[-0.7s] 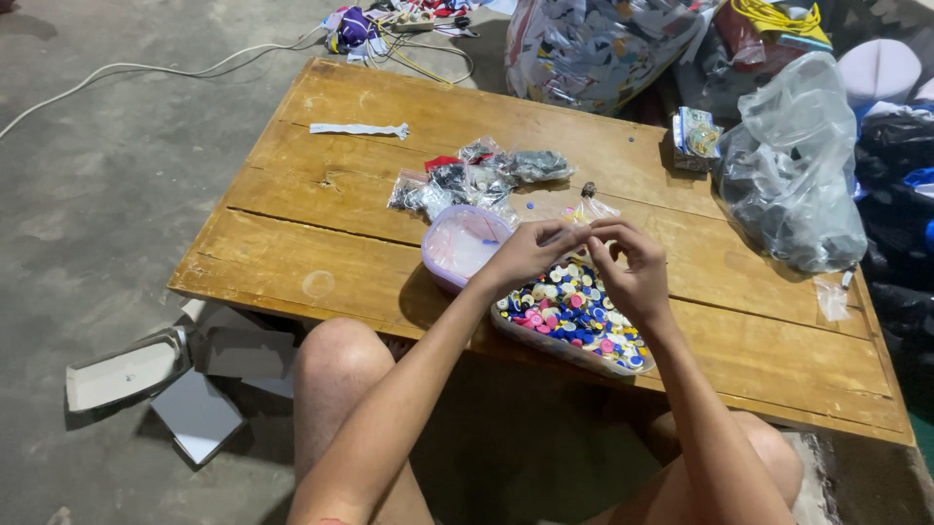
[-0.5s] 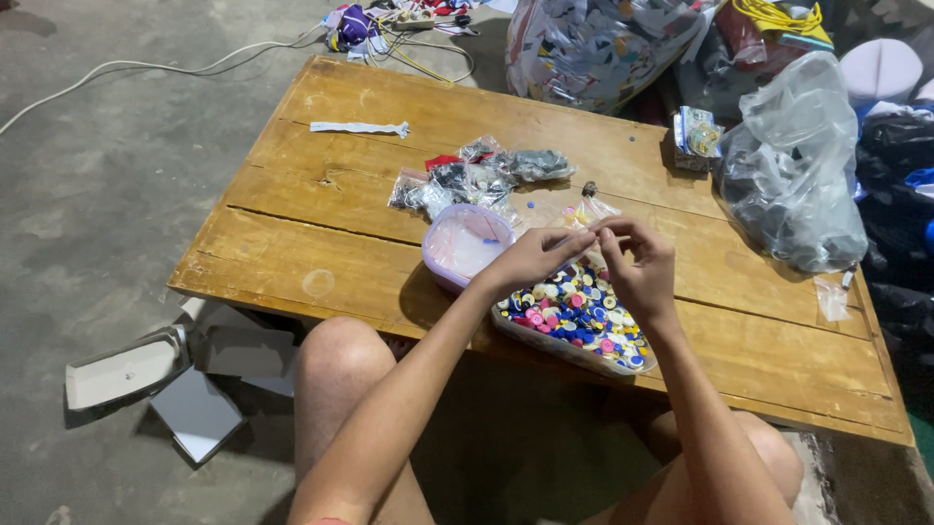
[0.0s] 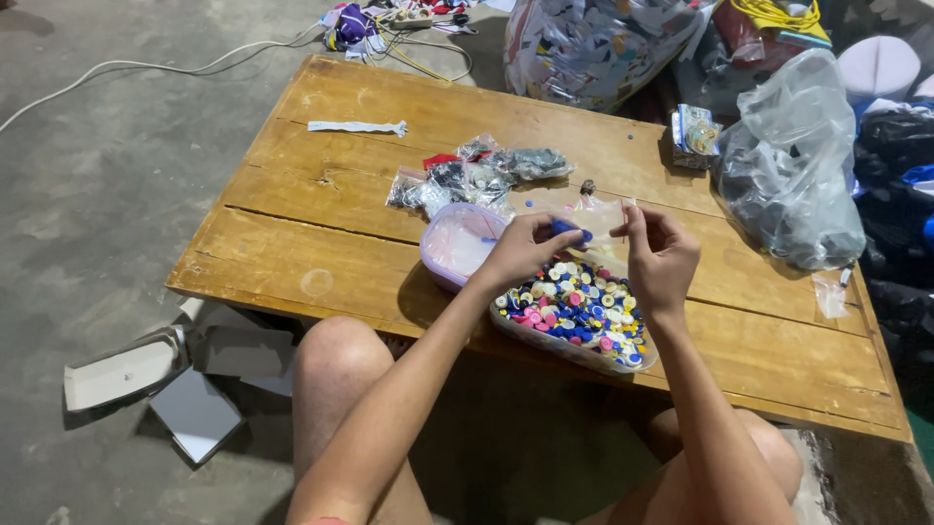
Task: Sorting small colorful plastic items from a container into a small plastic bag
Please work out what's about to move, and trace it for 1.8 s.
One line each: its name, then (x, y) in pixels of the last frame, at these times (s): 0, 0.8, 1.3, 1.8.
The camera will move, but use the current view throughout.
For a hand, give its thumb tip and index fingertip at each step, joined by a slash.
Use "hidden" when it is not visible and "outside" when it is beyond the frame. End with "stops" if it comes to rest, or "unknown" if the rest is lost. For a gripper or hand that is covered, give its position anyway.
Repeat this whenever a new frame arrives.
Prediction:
small clear plastic bag with blue buttons: (588, 226) (544, 217) (545, 211) (542, 208)
left hand: (585, 233)/(584, 228) (571, 208)/(549, 196) (566, 199)/(560, 204) (563, 194)/(559, 196)
right hand: (631, 208)/(620, 210) (570, 276)/(569, 267) (566, 291)/(567, 289) (570, 301)/(570, 290)

